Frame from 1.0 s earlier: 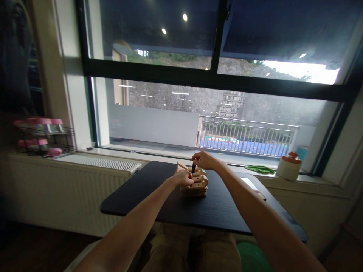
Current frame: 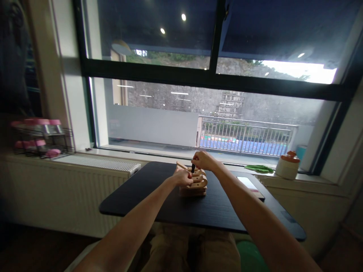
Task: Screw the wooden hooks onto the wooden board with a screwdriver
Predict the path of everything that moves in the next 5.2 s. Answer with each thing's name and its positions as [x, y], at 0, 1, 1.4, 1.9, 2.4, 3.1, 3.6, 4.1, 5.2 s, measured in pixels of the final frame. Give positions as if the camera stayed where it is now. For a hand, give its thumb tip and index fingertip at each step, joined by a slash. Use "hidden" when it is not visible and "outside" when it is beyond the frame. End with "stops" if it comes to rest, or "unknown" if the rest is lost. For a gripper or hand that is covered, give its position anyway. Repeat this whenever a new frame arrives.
left hand: [192, 182]/[189, 185] [192, 183]/[189, 185] [193, 182]/[189, 185] [195, 180]/[188, 183] [195, 180]/[189, 185] [192, 181]/[190, 180] [192, 182]/[189, 183] [194, 177]/[193, 177] [192, 180]/[192, 179]

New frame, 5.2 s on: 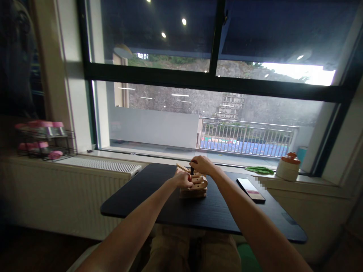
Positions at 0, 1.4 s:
right hand: [191, 164]/[192, 166] [192, 183]/[191, 184]

